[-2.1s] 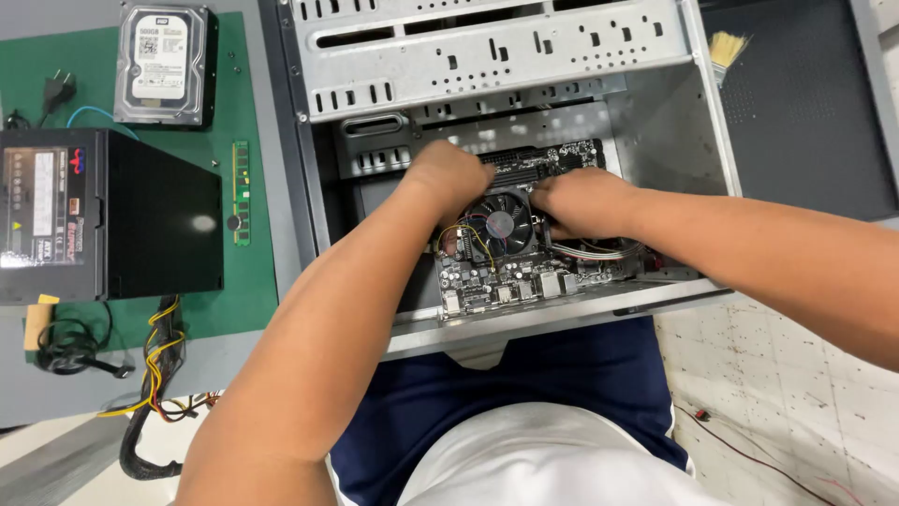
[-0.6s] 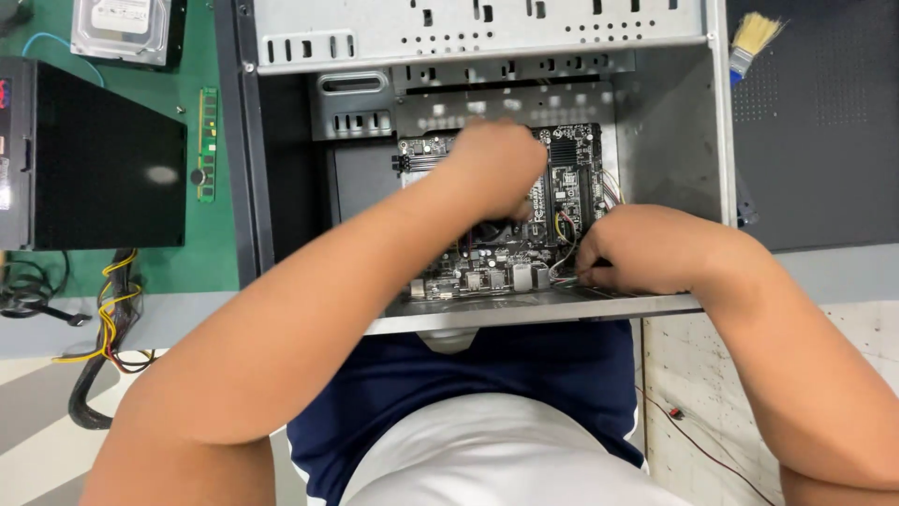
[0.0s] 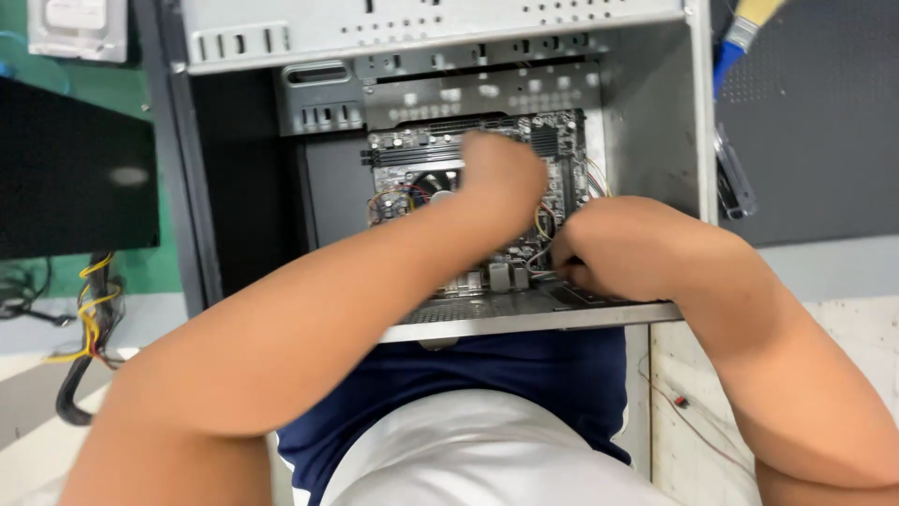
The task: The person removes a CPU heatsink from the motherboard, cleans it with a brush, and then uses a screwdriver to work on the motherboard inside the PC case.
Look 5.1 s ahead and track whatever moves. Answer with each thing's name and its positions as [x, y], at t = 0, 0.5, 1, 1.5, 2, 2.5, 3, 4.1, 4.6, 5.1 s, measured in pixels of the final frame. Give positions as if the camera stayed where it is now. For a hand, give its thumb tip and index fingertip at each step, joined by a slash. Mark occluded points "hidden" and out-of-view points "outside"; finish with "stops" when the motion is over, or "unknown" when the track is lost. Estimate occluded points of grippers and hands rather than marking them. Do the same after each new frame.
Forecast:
CPU heatsink with black fan: [438, 194] [438, 194] [438, 194] [438, 194] [438, 194] [449, 208] [463, 208] [460, 210] [449, 219] [445, 215]
left hand: [522, 186]/[517, 192] [508, 196]/[499, 211] [541, 198]/[527, 195] [439, 125]/[408, 108] [394, 212]/[436, 151] [418, 223]/[435, 154] [454, 177]/[464, 170] [443, 160]/[449, 180] [447, 216]/[460, 178] [413, 257]/[449, 177]
right hand: [572, 276]/[590, 279] [583, 267]/[612, 275] [575, 263]/[602, 267] [548, 245]/[569, 242] [524, 222]/[514, 185] [536, 223]/[534, 182] [534, 231]/[527, 191] [536, 219]/[527, 179] [531, 229]/[531, 210] [528, 225]/[535, 212]

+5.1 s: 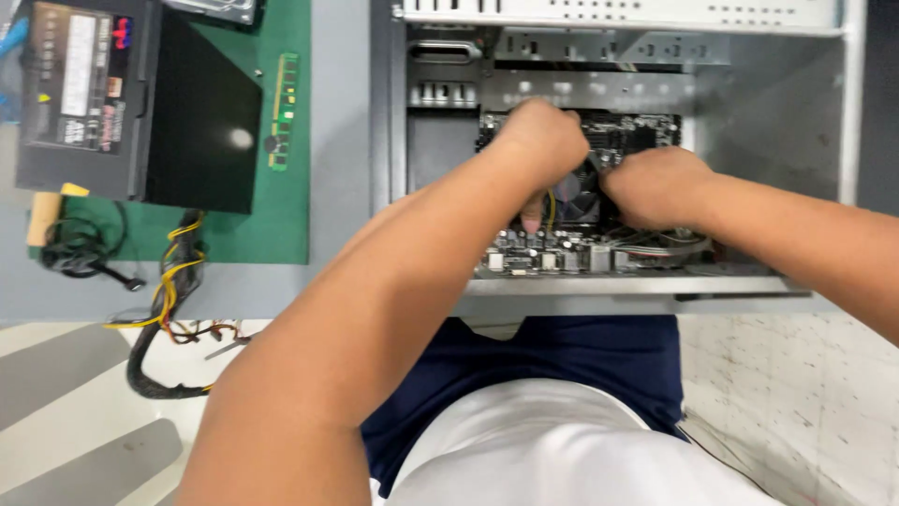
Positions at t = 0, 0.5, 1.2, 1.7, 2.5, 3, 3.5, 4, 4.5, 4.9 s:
CPU heatsink with black fan: [572, 191] [567, 186] [563, 188] [568, 194] [562, 188] [567, 187] [569, 189] [571, 190] [571, 184] [555, 173]
left hand: [522, 233]/[558, 160] [525, 235]/[533, 156] [508, 193]/[544, 151] [552, 162]/[601, 161] [530, 150]/[593, 74] [541, 125]/[536, 88] [542, 131]/[530, 103] [540, 146]/[533, 114] [500, 117]/[501, 127] [476, 105]/[485, 109]
right hand: [631, 211]/[634, 200] [621, 214]/[604, 178] [623, 210]/[618, 171] [622, 201]/[627, 186] [620, 210]/[620, 175] [630, 210]/[607, 182] [622, 218]/[621, 175] [618, 216]/[618, 180] [645, 204]/[620, 172] [647, 179]/[627, 167]

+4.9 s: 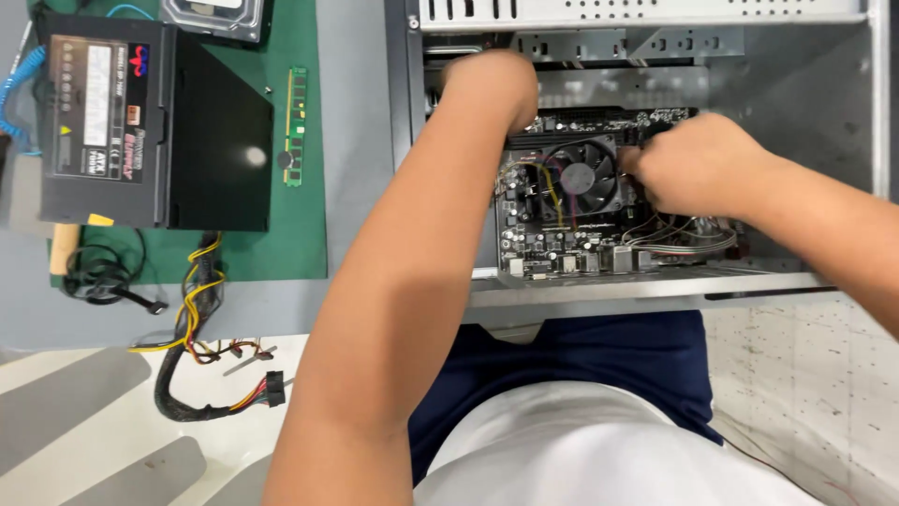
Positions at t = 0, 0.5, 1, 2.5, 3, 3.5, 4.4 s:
CPU heatsink with black fan: [579, 177] [576, 183] [591, 188] [643, 255] [648, 264] [662, 247] [811, 423]
paintbrush with blue and yellow handle: hidden hidden outside hidden [894, 294] outside outside
left hand: [498, 114]/[506, 117] [554, 229]/[585, 142] [554, 244]/[587, 153] [674, 341]/[619, 121] [693, 333]/[667, 168] [676, 318]/[669, 158] [774, 420]/outside
right hand: [673, 178]/[651, 167] [617, 182]/[602, 157] [632, 170]/[625, 136] unknown

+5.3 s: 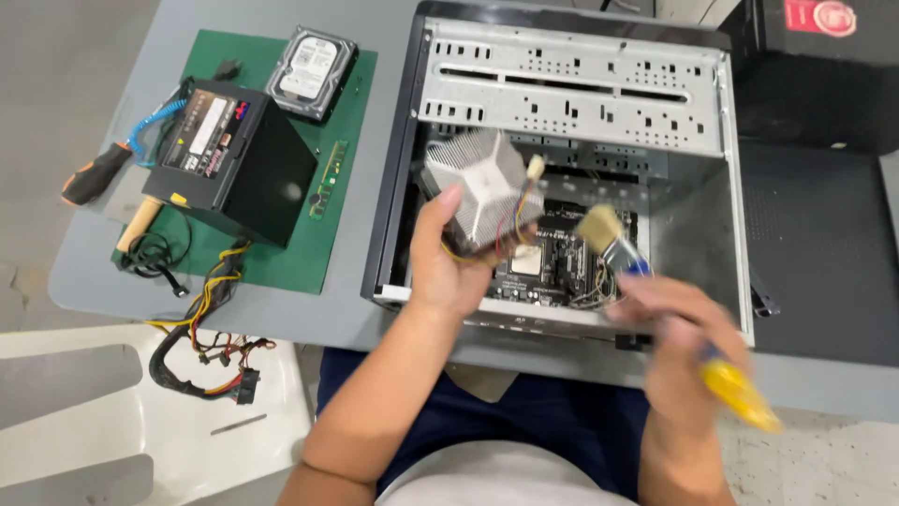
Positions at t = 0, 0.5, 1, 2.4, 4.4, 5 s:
CPU heatsink with black fan: [480, 190] [480, 198] [483, 211] [506, 242] [551, 269] [557, 282]
paintbrush with blue and yellow handle: [653, 295] [646, 319] [625, 317] [720, 282] [696, 332] [686, 286]
left hand: [458, 180]/[487, 165] [460, 177]/[495, 174] [481, 194]/[460, 168] [526, 287]/[516, 166] [552, 323]/[567, 204] [565, 328]/[571, 218]
right hand: [672, 331]/[639, 315] [740, 422]/[679, 394] [645, 329]/[626, 369] [810, 345]/[745, 344] [805, 418]/[740, 384] [699, 313]/[667, 311]

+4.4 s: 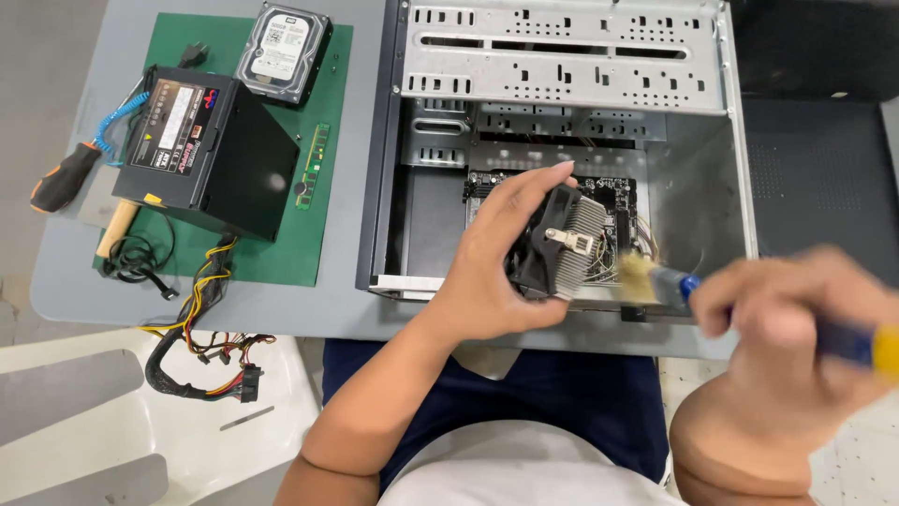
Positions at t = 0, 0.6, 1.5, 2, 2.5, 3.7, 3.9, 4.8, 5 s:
CPU heatsink with black fan: [556, 243] [573, 258] [756, 240] hidden outside [731, 125] [739, 107] stops
paintbrush with blue and yellow handle: [709, 298] [701, 252] [783, 293] outside outside [771, 147] [823, 147] [778, 186] [778, 186]
left hand: [558, 299]/[571, 172] [573, 303]/[575, 187] [752, 316]/[803, 275] outside [655, 87]/[745, 78] [564, 85]/[573, 51] [534, 97]/[544, 95] [457, 192]/[461, 168] [456, 190]/[459, 177]
right hand: [830, 381]/[756, 349] [718, 280]/[681, 280] [709, 317]/[728, 247] outside [867, 149]/outside [741, 131]/[761, 142] [799, 133]/[814, 141] [820, 161]/[804, 145] [673, 176]/[660, 164]

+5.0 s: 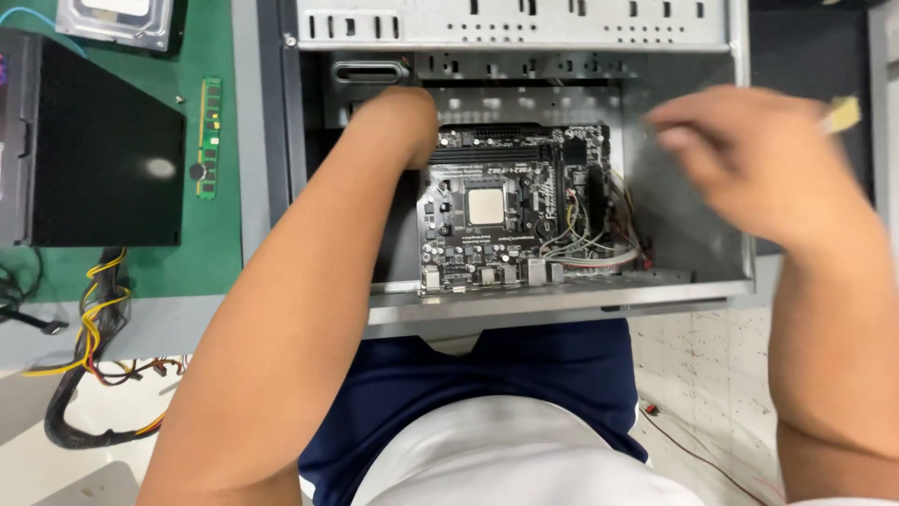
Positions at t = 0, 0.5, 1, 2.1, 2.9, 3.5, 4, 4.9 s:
paintbrush with blue and yellow handle: [822, 126] [822, 126] [822, 126] [875, 79] [493, 212] [476, 207] [444, 214] [491, 123]
left hand: [406, 158]/[407, 138] [410, 140]/[417, 145] [410, 146]/[415, 158] [310, 211]/[277, 100] [333, 192]/[292, 100] outside outside outside
right hand: [673, 138]/[656, 121] [781, 50]/[754, 44] [741, 205]/[745, 236] outside/[816, 113] [493, 211]/[488, 214] [483, 233]/[477, 218] [450, 241]/[487, 233] [486, 135]/[496, 142]

